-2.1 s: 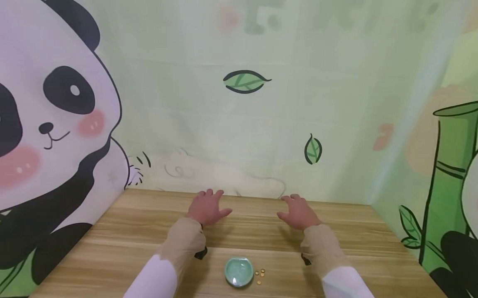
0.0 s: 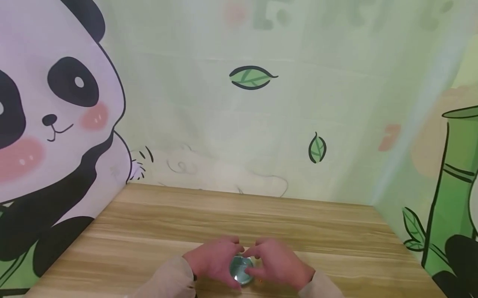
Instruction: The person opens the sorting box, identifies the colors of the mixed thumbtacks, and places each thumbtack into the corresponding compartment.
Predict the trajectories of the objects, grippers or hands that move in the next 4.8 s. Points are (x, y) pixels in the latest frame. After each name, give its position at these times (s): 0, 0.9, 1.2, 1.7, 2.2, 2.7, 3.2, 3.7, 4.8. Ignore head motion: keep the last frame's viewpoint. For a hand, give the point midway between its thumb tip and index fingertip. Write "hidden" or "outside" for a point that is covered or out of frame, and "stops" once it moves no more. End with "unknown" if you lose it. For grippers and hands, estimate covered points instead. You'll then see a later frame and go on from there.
clear hinged lid of round green box: (241, 269) (244, 269) (244, 269) (243, 270) (242, 270) (242, 269) (242, 268) (242, 263) (243, 251)
left hand: (240, 262) (237, 265) (238, 265) (237, 264) (238, 265) (238, 266) (238, 265) (240, 262) (242, 252)
right hand: (241, 256) (238, 268) (239, 268) (240, 268) (241, 269) (243, 269) (243, 267) (242, 262) (240, 246)

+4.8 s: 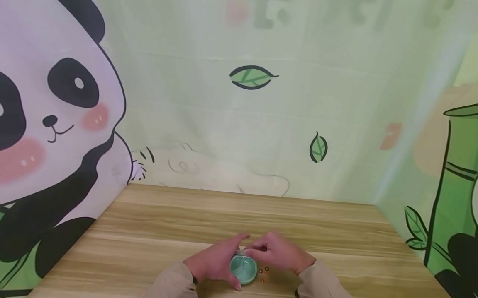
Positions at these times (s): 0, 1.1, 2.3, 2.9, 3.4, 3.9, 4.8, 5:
right hand: (242, 246) (246, 236) (248, 237) (248, 238) (256, 248) (258, 259) stops

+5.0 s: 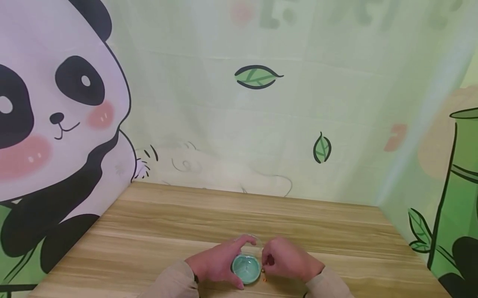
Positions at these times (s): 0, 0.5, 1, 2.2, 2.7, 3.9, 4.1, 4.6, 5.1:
dark-headed brass thumbtack: (264, 270) (262, 269) (264, 266) (263, 246) (263, 239) (272, 234) stops
right hand: (260, 258) (259, 260) (260, 255) (260, 236) (260, 233) (268, 231) (268, 232) (271, 231) (271, 229)

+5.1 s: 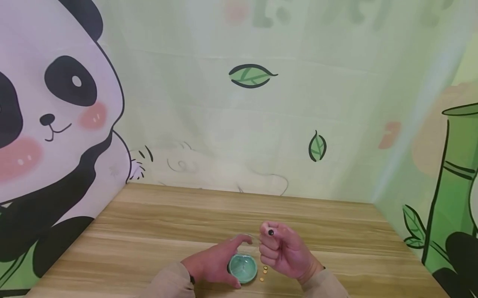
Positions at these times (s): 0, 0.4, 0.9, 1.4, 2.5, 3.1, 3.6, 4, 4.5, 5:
dark-headed brass thumbtack: (270, 233) (271, 231) (272, 231) (263, 230) (238, 256) (238, 261) stops
right hand: (267, 229) (267, 228) (269, 227) (263, 227) (237, 249) stops

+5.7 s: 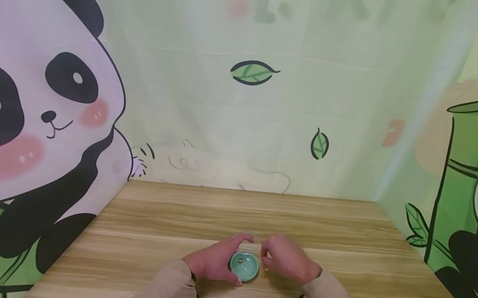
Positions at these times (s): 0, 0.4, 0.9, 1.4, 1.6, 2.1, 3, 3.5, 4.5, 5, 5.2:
dark-headed brass thumbtack: (266, 267) (266, 266) (267, 266) (268, 266) (268, 266) (268, 264) (267, 263) (263, 249) (260, 235) stops
right hand: (259, 250) (263, 254) (264, 253) (264, 254) (264, 254) (264, 252) (262, 252) (259, 239) (259, 232) stops

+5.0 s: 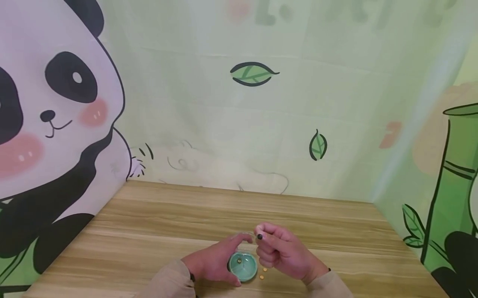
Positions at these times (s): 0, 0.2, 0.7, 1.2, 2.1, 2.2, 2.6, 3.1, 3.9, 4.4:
dark-headed brass thumbtack: (260, 237) (261, 235) (268, 234) (267, 238) (269, 241) (268, 241) (265, 235) (246, 241) (236, 257) (236, 260)
right hand: (258, 231) (258, 230) (262, 229) (262, 232) (263, 234) (262, 234) (261, 230) (245, 235) (235, 249) (234, 251)

